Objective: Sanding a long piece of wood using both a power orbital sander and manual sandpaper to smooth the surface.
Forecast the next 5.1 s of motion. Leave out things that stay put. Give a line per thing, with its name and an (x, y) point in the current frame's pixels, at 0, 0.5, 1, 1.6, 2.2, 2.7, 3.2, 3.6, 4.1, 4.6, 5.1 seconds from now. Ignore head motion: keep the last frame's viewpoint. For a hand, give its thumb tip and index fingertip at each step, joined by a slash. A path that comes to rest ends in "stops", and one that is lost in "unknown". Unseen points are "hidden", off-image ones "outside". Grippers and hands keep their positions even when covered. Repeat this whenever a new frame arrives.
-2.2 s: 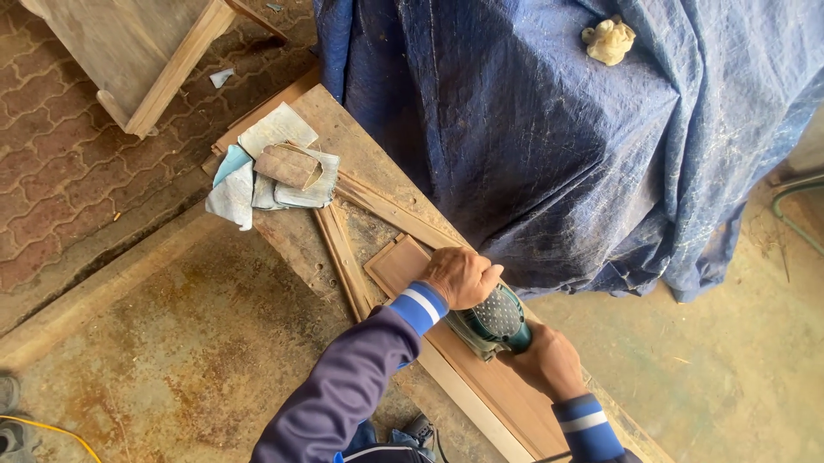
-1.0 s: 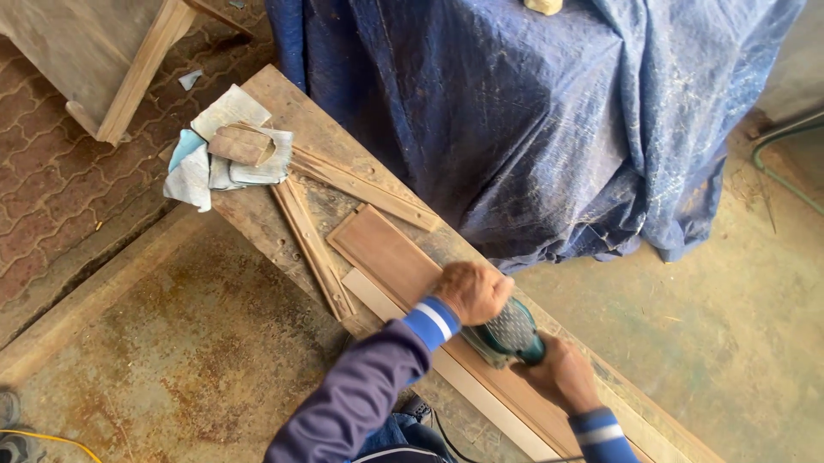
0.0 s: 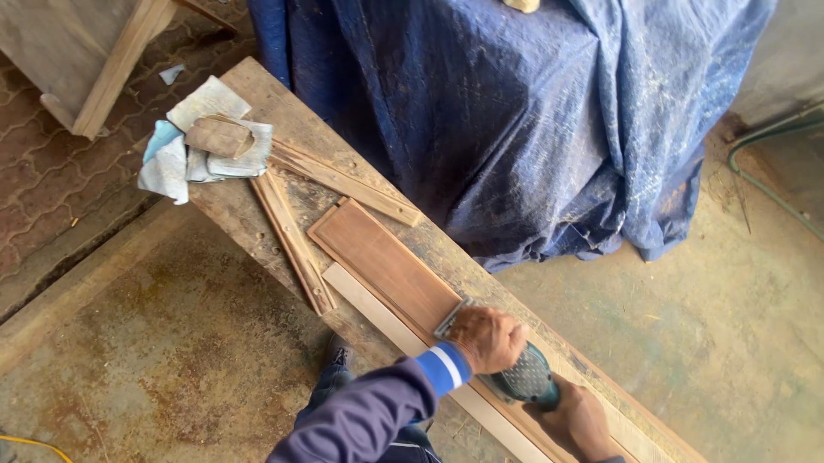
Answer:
teal orbital sander: (519, 373) (383, 252) (341, 226) (381, 254) (321, 199) (321, 189) (458, 289) (561, 393) (521, 374) (391, 248) (296, 164)
left hand: (524, 322)/(507, 336) (378, 196)/(364, 221) (336, 169)/(319, 196) (371, 197)/(355, 221) (313, 139)/(302, 169) (315, 131)/(307, 158) (460, 229)/(445, 251) (569, 341)/(547, 360) (527, 320)/(508, 342) (385, 187)/(378, 209) (287, 107)/(280, 136)
right hand: (527, 406)/(541, 386) (393, 287)/(411, 271) (344, 261)/(367, 243) (393, 288)/(408, 277) (328, 231)/(347, 215) (328, 224)/(352, 209) (463, 323)/(477, 307) (567, 430)/(578, 411) (526, 411)/(542, 392) (400, 282)/(417, 264) (308, 198)/(331, 186)

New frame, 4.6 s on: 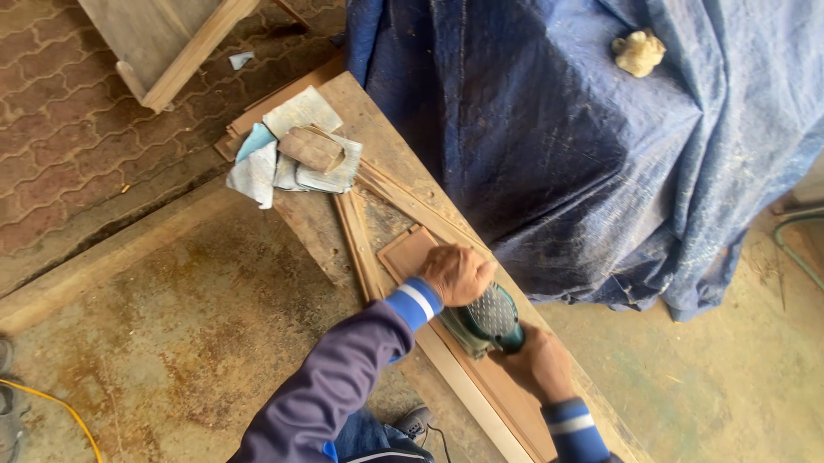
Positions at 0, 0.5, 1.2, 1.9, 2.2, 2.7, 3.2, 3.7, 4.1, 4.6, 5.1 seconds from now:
teal orbital sander: (487, 316) (406, 221) (520, 335) outside (554, 432) (467, 297) (454, 288) (562, 454) outside outside outside
left hand: (495, 260)/(480, 276) (408, 168)/(393, 191) (533, 278)/(513, 290) (627, 439)/(602, 451) (574, 380)/(550, 394) (473, 242)/(451, 263) (464, 241)/(447, 251) (590, 412)/(565, 411) outside outside outside
right hand: (490, 351)/(506, 332) (415, 256)/(435, 246) (522, 370)/(538, 354) outside outside/(565, 442) (471, 332)/(489, 315) (471, 329)/(482, 319) outside outside outside outside

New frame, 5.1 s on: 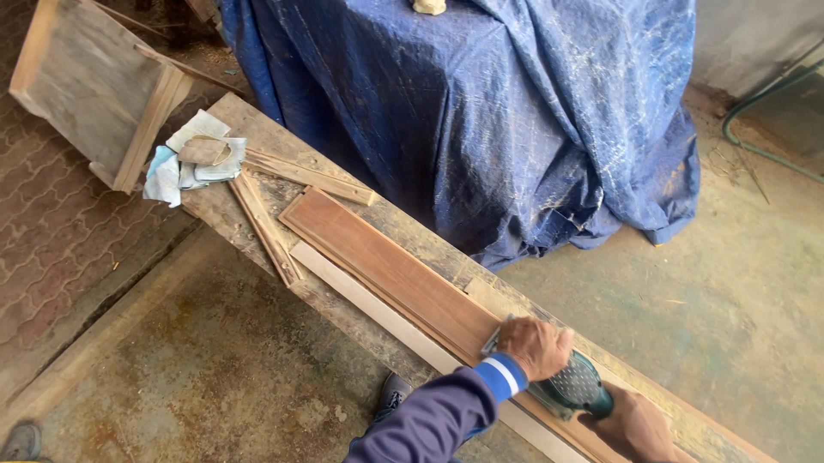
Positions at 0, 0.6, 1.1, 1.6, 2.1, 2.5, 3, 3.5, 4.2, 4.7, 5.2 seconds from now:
teal orbital sander: (566, 383) (415, 270) (463, 300) (615, 405) (627, 438) (538, 377) (493, 343) (601, 438) (488, 323) (610, 418) (604, 425)
left hand: (568, 327)/(545, 351) (408, 218)/(394, 247) (449, 246)/(439, 274) (612, 348)/(593, 368) (636, 389)/(615, 405) (530, 325)/(516, 344) (487, 294)/(471, 316) (603, 385)/(582, 394) (484, 274)/(469, 295) (614, 363)/(593, 387) (606, 372)/(587, 390)
right hand: (582, 417)/(592, 395) (434, 295)/(444, 285) (475, 328)/(485, 310) (627, 439)/(637, 420) outside/(646, 445) (552, 411)/(556, 377) (511, 373)/(520, 362) outside/(614, 423) (508, 352)/(516, 339) (615, 454)/(628, 434) (611, 460)/(622, 439)

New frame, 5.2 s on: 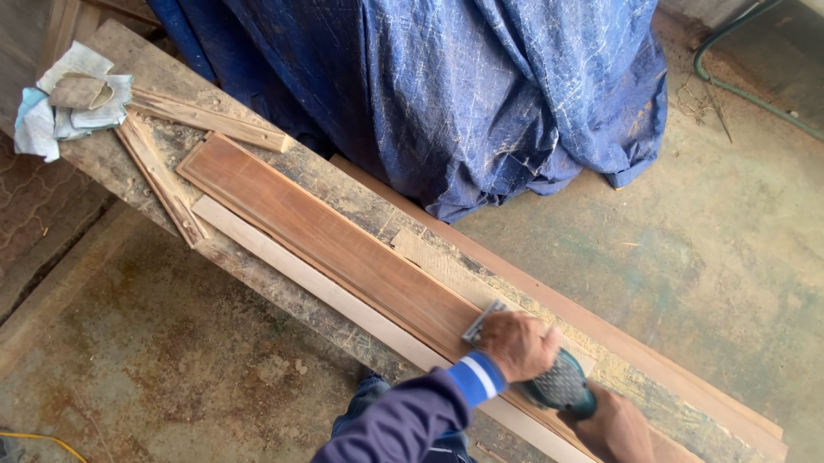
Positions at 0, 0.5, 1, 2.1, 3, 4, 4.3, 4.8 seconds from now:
teal orbital sander: (552, 381) (395, 310) (457, 346) outside outside (667, 425) (685, 433) outside
left hand: (552, 326)/(534, 346) (390, 261)/(380, 276) (452, 295)/(434, 315) (711, 446)/(684, 460) (729, 447)/outside (663, 379)/(642, 398) (679, 384)/(659, 404) (718, 423)/(691, 435)
right hand: (561, 415)/(575, 394) (428, 345)/(427, 333) (488, 389)/(485, 370) outside outside (681, 452)/(685, 426) (695, 461)/(698, 434) outside

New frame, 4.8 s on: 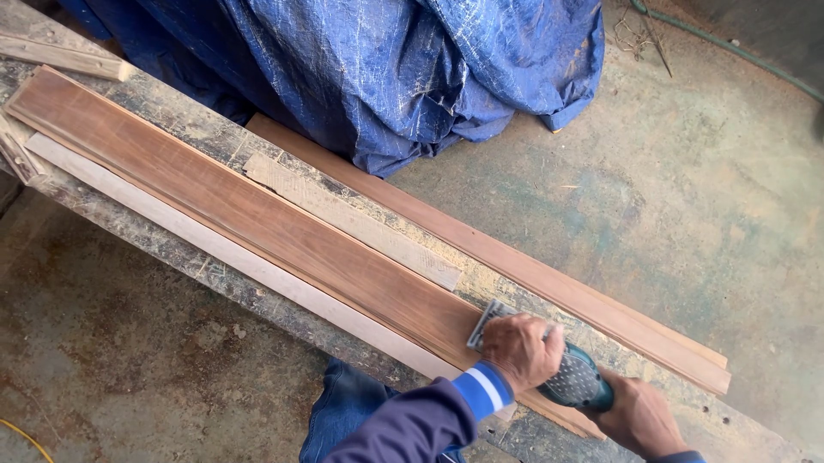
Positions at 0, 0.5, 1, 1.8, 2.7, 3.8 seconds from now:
teal orbital sander: (566, 376) (454, 333) (608, 416) (427, 360) (622, 451) (640, 446)
left hand: (557, 323)/(538, 342) (438, 286)/(429, 308) (603, 366)/(582, 384) (417, 314)/(401, 330) (647, 401)/(615, 409) (673, 402)/(646, 403)
right hand: (581, 404)/(590, 379) (483, 364)/(491, 347) (615, 453)/(625, 416) (459, 405)/(461, 382) outside outside

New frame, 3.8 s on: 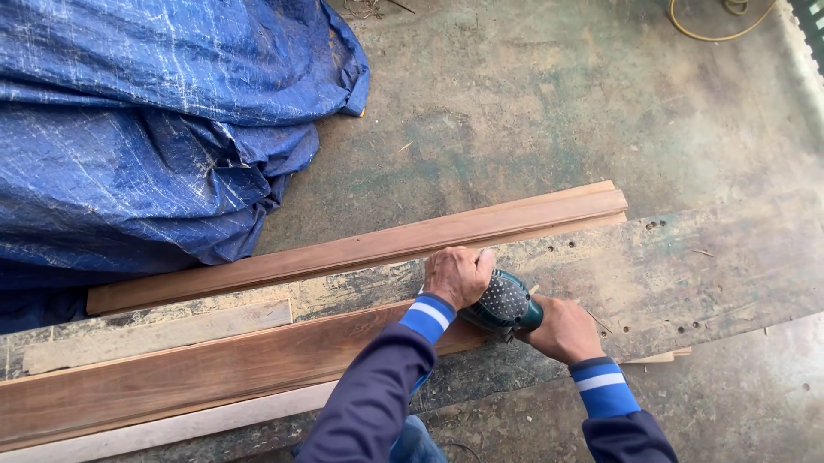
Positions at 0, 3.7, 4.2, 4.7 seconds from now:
left hand: (487, 254)/(481, 268) outside outside outside

